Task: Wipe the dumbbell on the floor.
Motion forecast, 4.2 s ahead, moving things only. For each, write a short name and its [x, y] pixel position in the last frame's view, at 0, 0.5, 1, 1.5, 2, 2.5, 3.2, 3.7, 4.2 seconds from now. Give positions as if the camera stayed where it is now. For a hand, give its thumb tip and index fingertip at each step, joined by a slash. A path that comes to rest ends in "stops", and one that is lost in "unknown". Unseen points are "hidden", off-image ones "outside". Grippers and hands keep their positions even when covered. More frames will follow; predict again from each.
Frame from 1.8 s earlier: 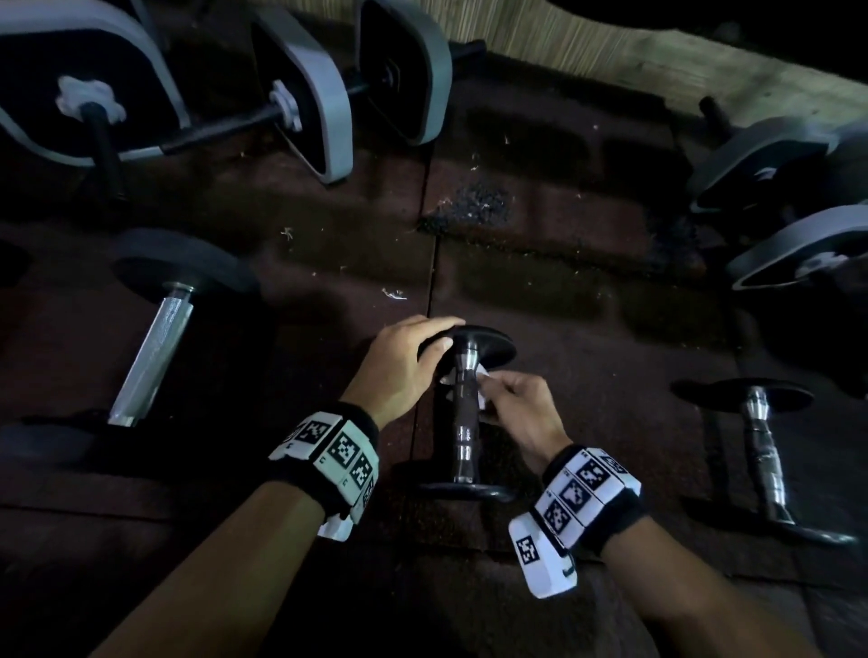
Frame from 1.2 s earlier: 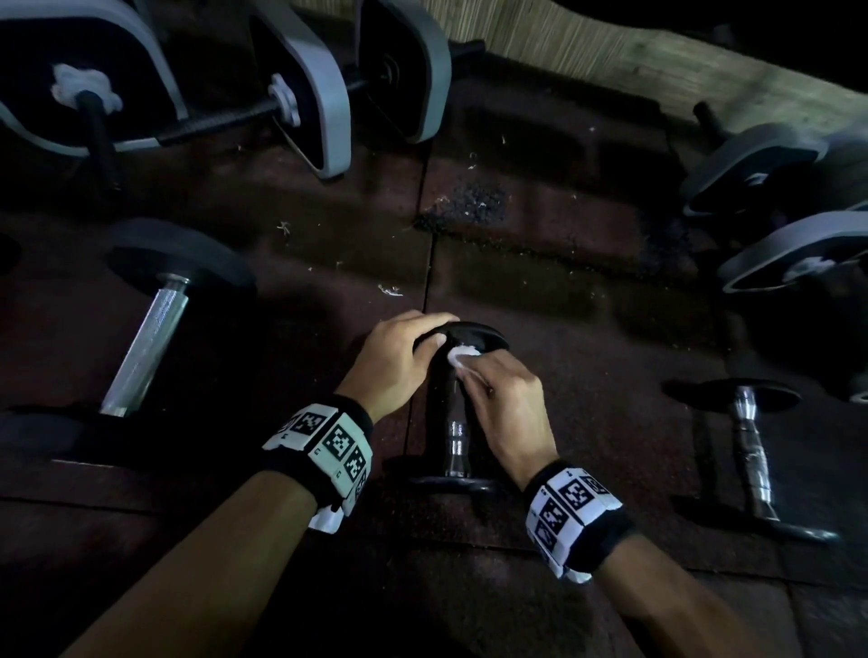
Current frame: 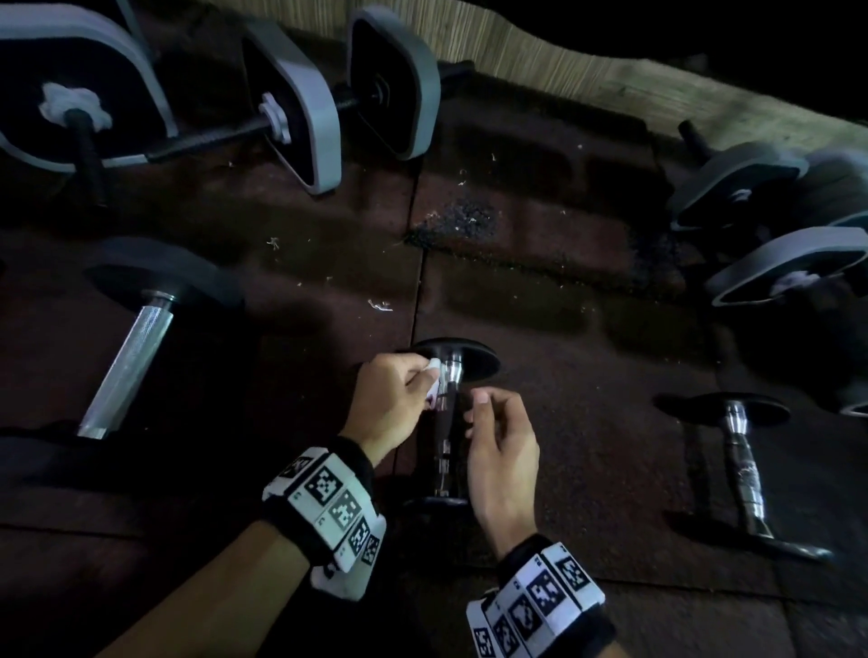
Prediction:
small white wipe: [433, 380] [433, 377] [446, 370] [494, 449] [473, 481] [452, 476] [452, 462] [440, 471] [429, 479]
left hand: [435, 365]/[436, 384] [437, 369]/[432, 394] [447, 373]/[453, 373] [430, 425]/[440, 417] [398, 447]/[424, 448] [407, 451]/[418, 447] [441, 451]/[449, 448] [429, 473]/[442, 482] [440, 471]/[441, 484]
right hand: [486, 393]/[474, 396] [479, 396]/[467, 399] [479, 398]/[469, 393] [497, 438]/[499, 432] [467, 484]/[462, 490] [440, 478]/[431, 474] [443, 451]/[435, 443] [488, 425]/[461, 426] [486, 427]/[462, 427]

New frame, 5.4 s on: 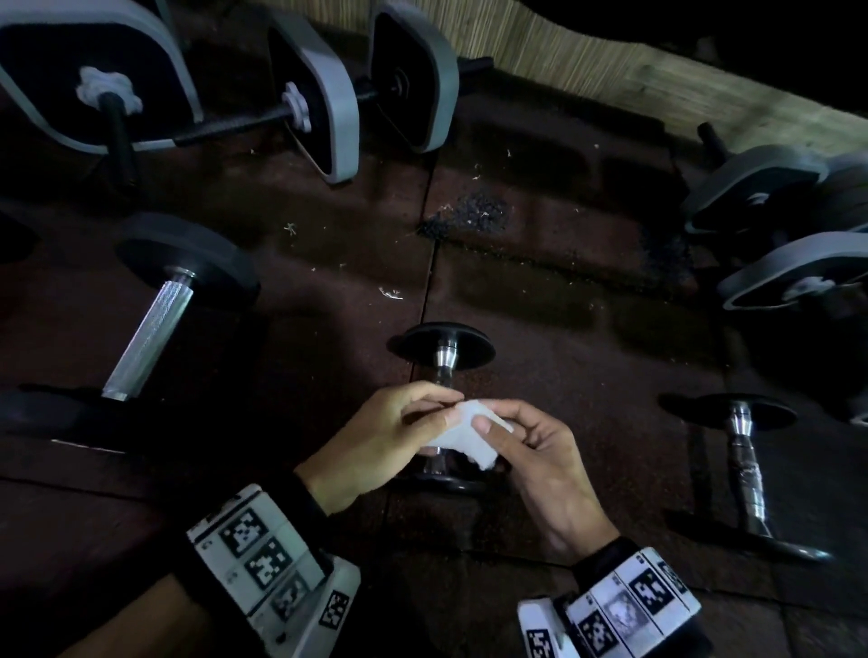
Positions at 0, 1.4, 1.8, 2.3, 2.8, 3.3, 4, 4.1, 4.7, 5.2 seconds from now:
small white wipe: [469, 433] [473, 375] [471, 393] [470, 434] [474, 424] [468, 371] [444, 447] [438, 427] [443, 443] [443, 378]
left hand: [462, 412]/[471, 401] [429, 416]/[441, 419] [433, 416]/[449, 420] [430, 418]/[449, 420] [432, 420]/[450, 424] [425, 420]/[447, 422] [404, 430]/[414, 416] [407, 430]/[417, 416] [446, 454]/[453, 431] [448, 383]/[435, 403]
right hand: [480, 422]/[471, 414] [468, 372]/[456, 390] [469, 390]/[451, 400] [471, 425]/[452, 426] [470, 423]/[449, 432] [468, 372]/[464, 365] [447, 440]/[429, 431] [441, 429]/[428, 422] [439, 440]/[447, 421] [486, 410]/[471, 412]

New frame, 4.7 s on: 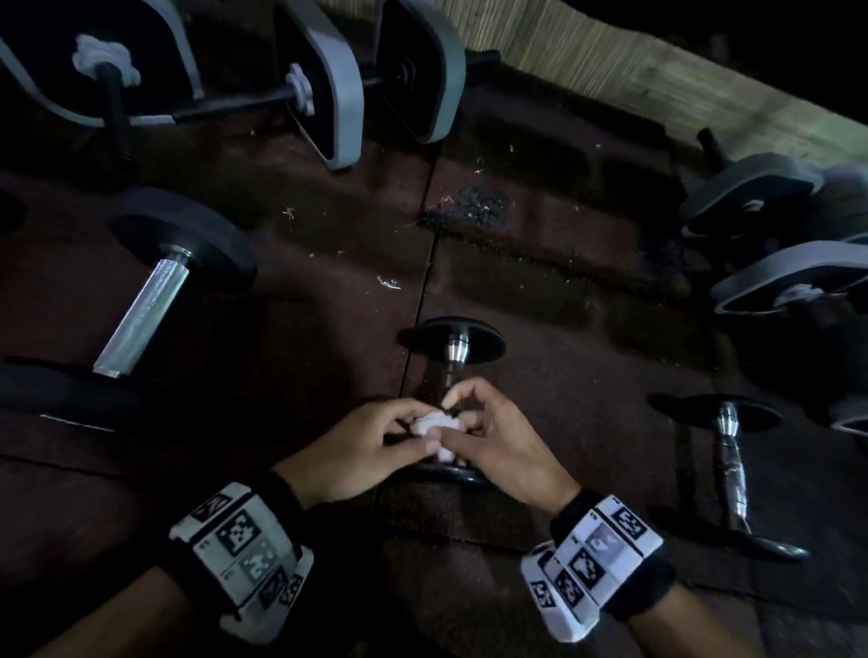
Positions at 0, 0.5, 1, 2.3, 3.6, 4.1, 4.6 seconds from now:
small white wipe: [438, 433] [439, 368] [431, 361] [419, 438] hidden hidden hidden
left hand: [440, 443]/[448, 421] [445, 373]/[431, 393] [433, 357]/[431, 380] [419, 427]/[410, 454] unknown
right hand: [434, 429]/[442, 411] [482, 401]/[467, 403] [459, 404]/[453, 382] [456, 406]/[452, 384] unknown

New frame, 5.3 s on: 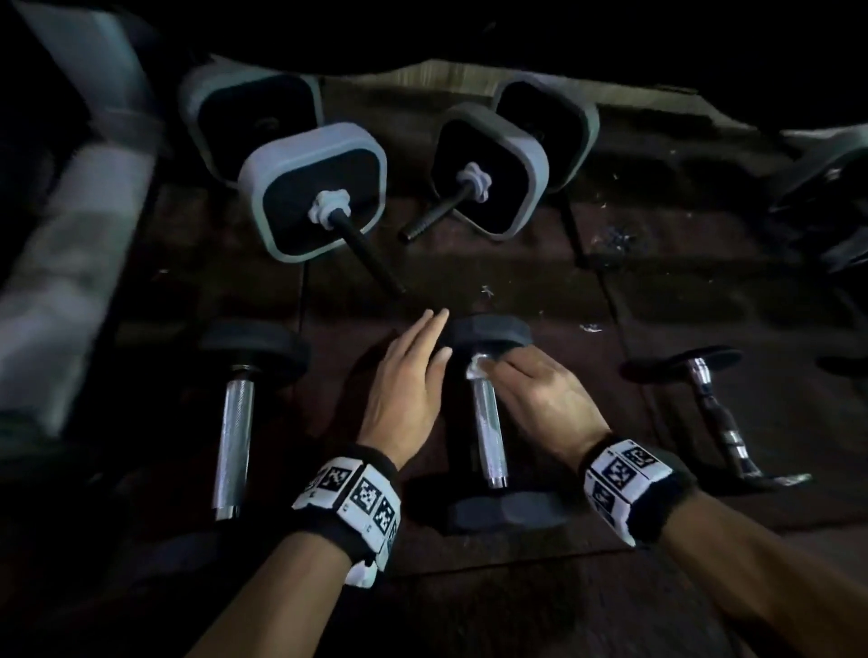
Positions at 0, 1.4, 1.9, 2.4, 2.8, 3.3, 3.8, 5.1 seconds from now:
small white wipe: [477, 366] [479, 368] [452, 384] [495, 375] [523, 462] [513, 472] [501, 453] [508, 432]
left hand: [444, 352]/[445, 312] [458, 378]/[452, 325] [447, 384]/[438, 384] [477, 376]/[485, 377] [454, 443]/[461, 447] [449, 446]/[461, 451] [485, 470]/[500, 451] [452, 449]/[471, 452]
right hand: [498, 377]/[489, 364] [492, 381]/[478, 366] [516, 375]/[504, 370] [498, 385]/[494, 359] [520, 456]/[521, 459] [516, 475]/[507, 474] [510, 459]/[501, 457] [501, 429]/[502, 443]

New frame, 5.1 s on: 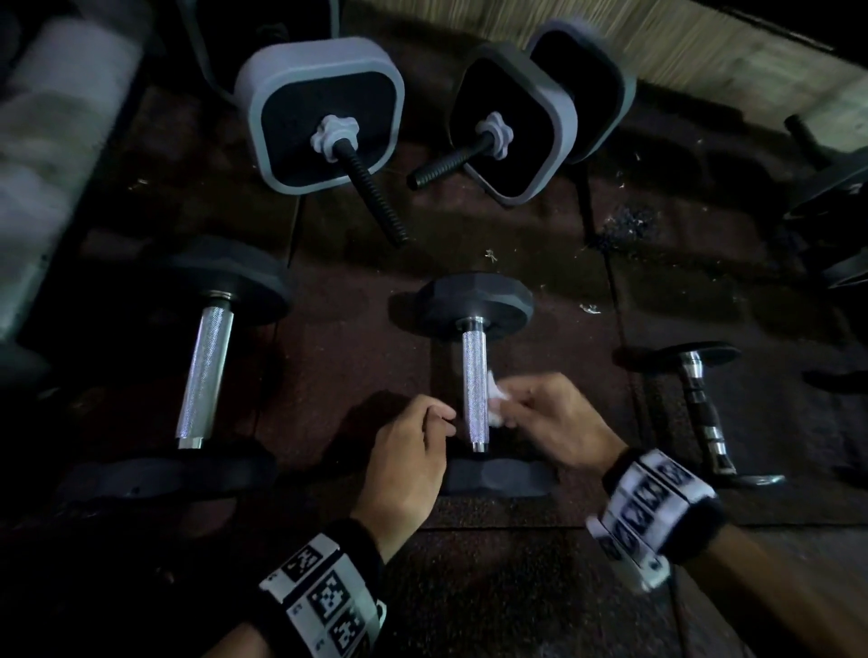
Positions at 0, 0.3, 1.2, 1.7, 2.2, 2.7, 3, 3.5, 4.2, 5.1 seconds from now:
small white wipe: [495, 399] [499, 348] [460, 417] [460, 340] [459, 341] [458, 340] [454, 422] [283, 349] hidden [192, 430]
left hand: [436, 408]/[455, 414] [430, 415]/[452, 418] [437, 432]/[458, 394] [457, 354]/[463, 370] [459, 346]/[452, 370] [456, 352]/[468, 361] [453, 432]/[457, 447] [271, 348]/[267, 328] [156, 397]/[168, 398] [141, 400]/[161, 397]
right hand: [488, 395]/[487, 410] [503, 362]/[496, 354] [463, 418]/[451, 419] [501, 371]/[487, 380] [503, 376]/[489, 385] [505, 377]/[490, 386] [502, 378]/[490, 385] [289, 340]/[296, 342] [220, 432]/[222, 437] [184, 434]/[173, 440]

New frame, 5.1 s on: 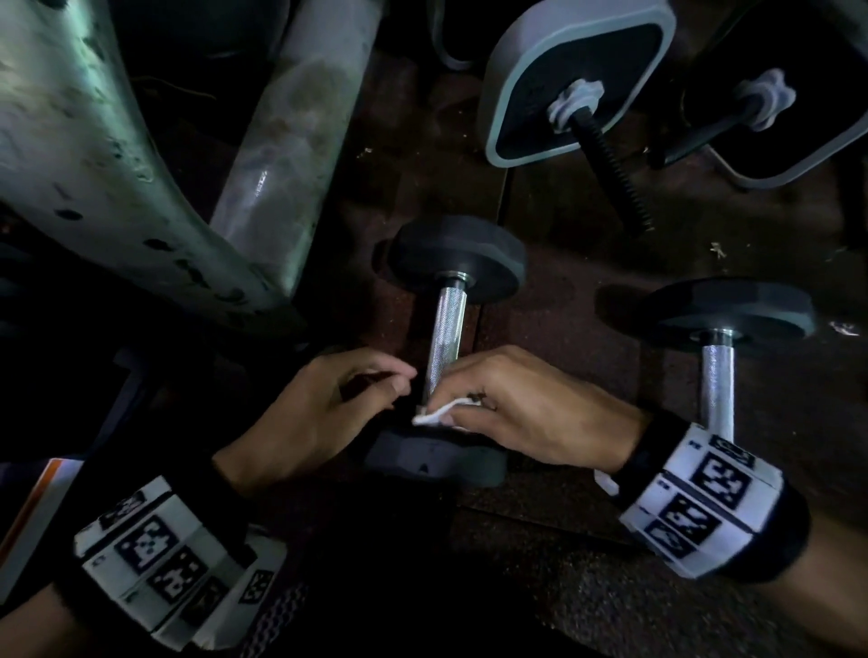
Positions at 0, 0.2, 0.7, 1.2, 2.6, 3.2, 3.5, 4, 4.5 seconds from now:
small white wipe: [445, 412] [446, 395] [419, 393] [477, 335] [436, 298] [431, 287] [465, 297] [470, 302] [470, 320]
left hand: [410, 378]/[416, 375] [435, 411]/[446, 398] [420, 405]/[428, 419] [427, 340]/[428, 351] [419, 301]/[421, 303] [426, 279]/[430, 292] [463, 291]/[469, 285] [389, 356]/[408, 346] [384, 357]/[409, 348]
right hand: [439, 416]/[427, 419] [446, 391]/[437, 389] [469, 382]/[455, 383] [475, 331]/[476, 342] [463, 310]/[458, 290] [473, 340]/[461, 330] [475, 300]/[474, 287] [469, 306]/[456, 310] [469, 329]/[462, 322]

